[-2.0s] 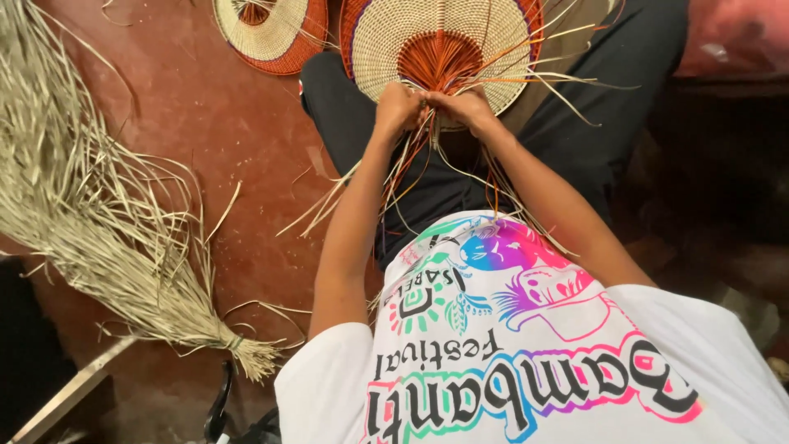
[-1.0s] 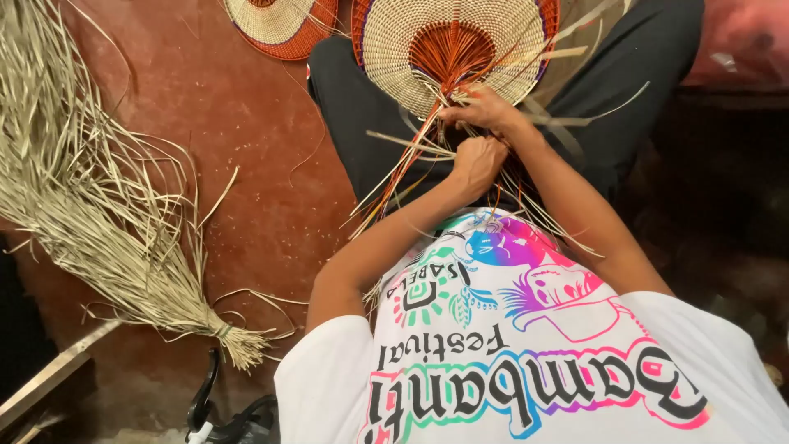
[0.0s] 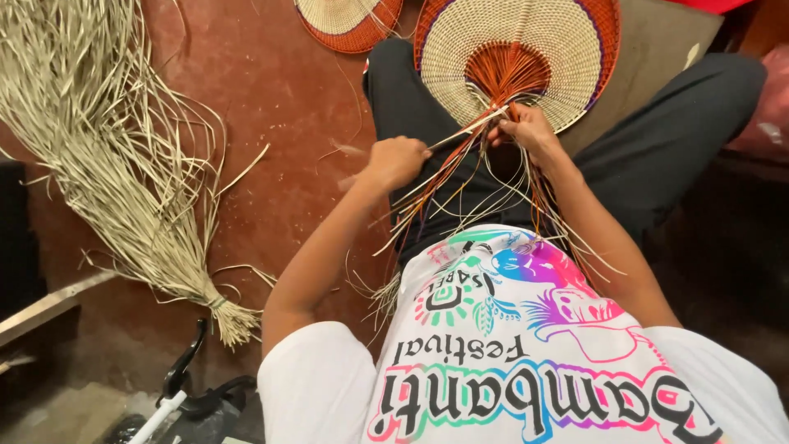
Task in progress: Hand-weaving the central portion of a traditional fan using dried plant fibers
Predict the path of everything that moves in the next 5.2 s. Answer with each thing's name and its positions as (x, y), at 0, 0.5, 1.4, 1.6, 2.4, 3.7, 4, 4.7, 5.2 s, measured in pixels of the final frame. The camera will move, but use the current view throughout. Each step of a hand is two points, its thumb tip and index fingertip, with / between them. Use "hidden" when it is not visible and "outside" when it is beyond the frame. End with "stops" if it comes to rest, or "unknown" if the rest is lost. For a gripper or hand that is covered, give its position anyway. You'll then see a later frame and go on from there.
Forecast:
left hand: (426, 156)/(419, 162) (493, 121)/(478, 93) (474, 113)/(466, 116) (480, 129)/(472, 128) (477, 127)/(472, 126) (487, 131)/(479, 135) (479, 125)/(470, 132) (497, 126)/(479, 137) (488, 133)/(483, 131)

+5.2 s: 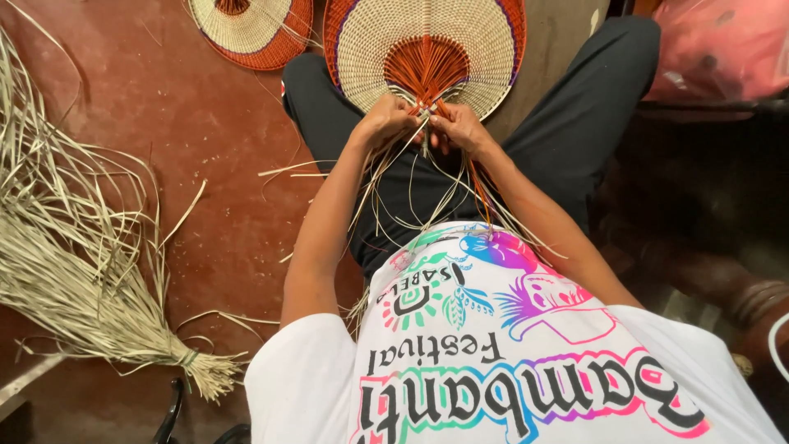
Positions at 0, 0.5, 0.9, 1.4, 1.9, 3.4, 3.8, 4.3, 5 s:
left hand: (425, 125)/(420, 123) (420, 119)/(417, 121) (422, 121)/(420, 123) (426, 129)/(419, 134) (423, 122)/(421, 126) (428, 117)/(425, 129) (430, 117)/(426, 127) (432, 114)/(423, 127) (436, 109)/(420, 129)
right hand: (432, 117)/(432, 121) (433, 116)/(433, 121) (433, 119)/(436, 125) (431, 125)/(436, 139) (437, 137)/(446, 142) (421, 74)/(418, 94) (450, 118)/(448, 113) (445, 127)/(448, 125) (466, 53)/(426, 72)

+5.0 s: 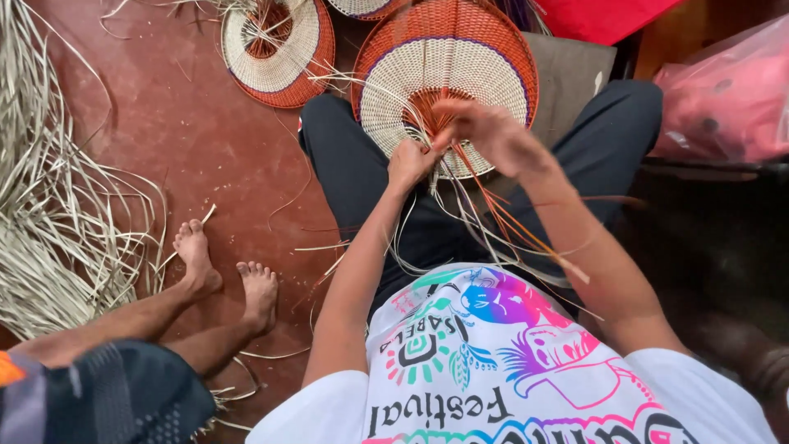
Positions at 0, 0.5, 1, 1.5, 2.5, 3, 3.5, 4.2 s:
left hand: (444, 151)/(428, 168) (442, 150)/(427, 169) (443, 148)/(431, 166) (443, 148)/(434, 164) (445, 152)/(436, 166) (437, 164)/(432, 169) (438, 171)/(436, 172) (432, 165)/(434, 165)
right hand: (479, 101)/(440, 116) (452, 162)/(461, 165) (477, 141)/(492, 147) (460, 144)/(458, 143) (440, 182)/(432, 189) (422, 189)/(419, 199) (441, 154)/(449, 161) (446, 160)/(443, 159)

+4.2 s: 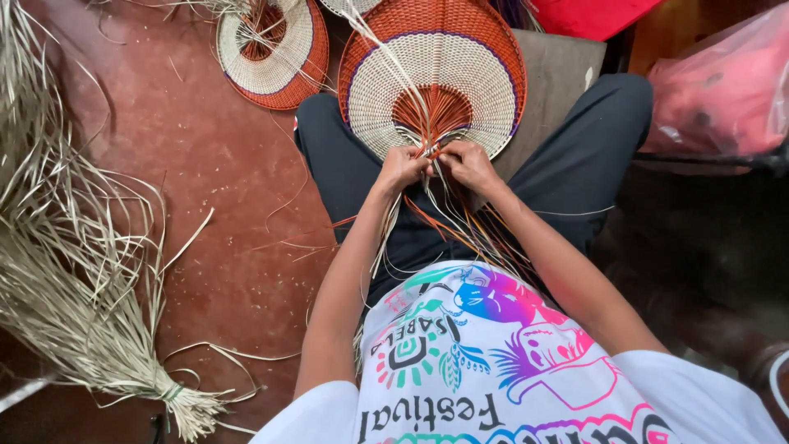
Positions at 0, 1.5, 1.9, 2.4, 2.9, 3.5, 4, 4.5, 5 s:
left hand: (427, 165)/(429, 164) (430, 155)/(422, 166) (428, 166)/(426, 177) (419, 164)/(420, 173) (418, 163)/(417, 167) (416, 157)/(415, 169) (409, 163)/(407, 167) (417, 157)/(414, 168) (403, 167)/(403, 163)
right hand: (441, 159)/(438, 158) (428, 166)/(435, 175) (432, 177)/(450, 182) (433, 171)/(435, 159) (437, 161)/(435, 157) (423, 170)/(439, 159) (428, 162)/(436, 160) (427, 175)/(436, 160) (427, 163)/(433, 160)

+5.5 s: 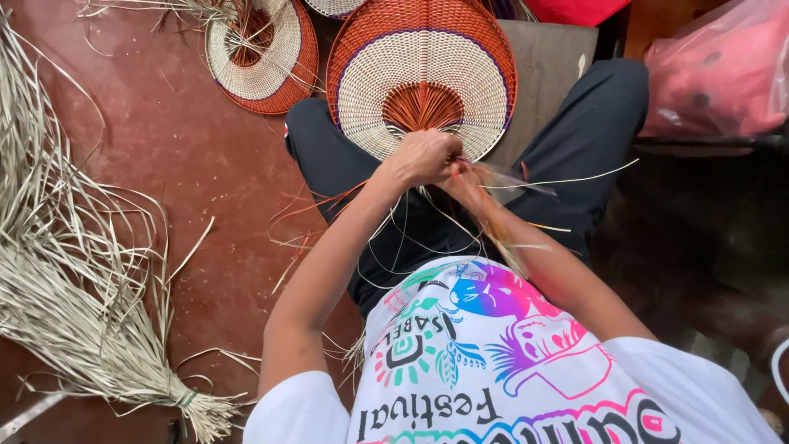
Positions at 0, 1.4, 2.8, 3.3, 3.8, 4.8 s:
left hand: (457, 168)/(454, 150) (401, 148)/(393, 155) (422, 159)/(413, 169) (414, 163)/(407, 163) (418, 158)/(412, 160) (432, 173)/(420, 177)
right hand: (446, 169)/(437, 159) (416, 148)/(430, 159) (424, 168)/(423, 159) (428, 170)/(425, 161) stops

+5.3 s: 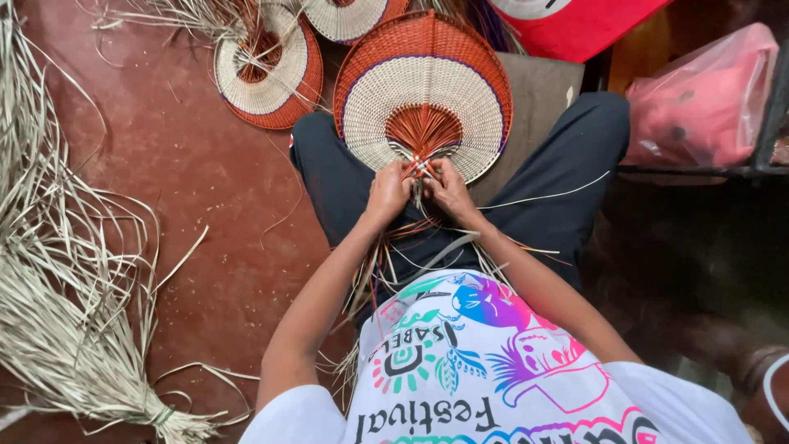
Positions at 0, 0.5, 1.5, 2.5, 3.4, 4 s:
left hand: (413, 183)/(408, 168) (405, 178)/(412, 153) (415, 175)/(413, 170) (414, 179)/(412, 152) (413, 181)/(411, 158) (424, 177)/(417, 185)

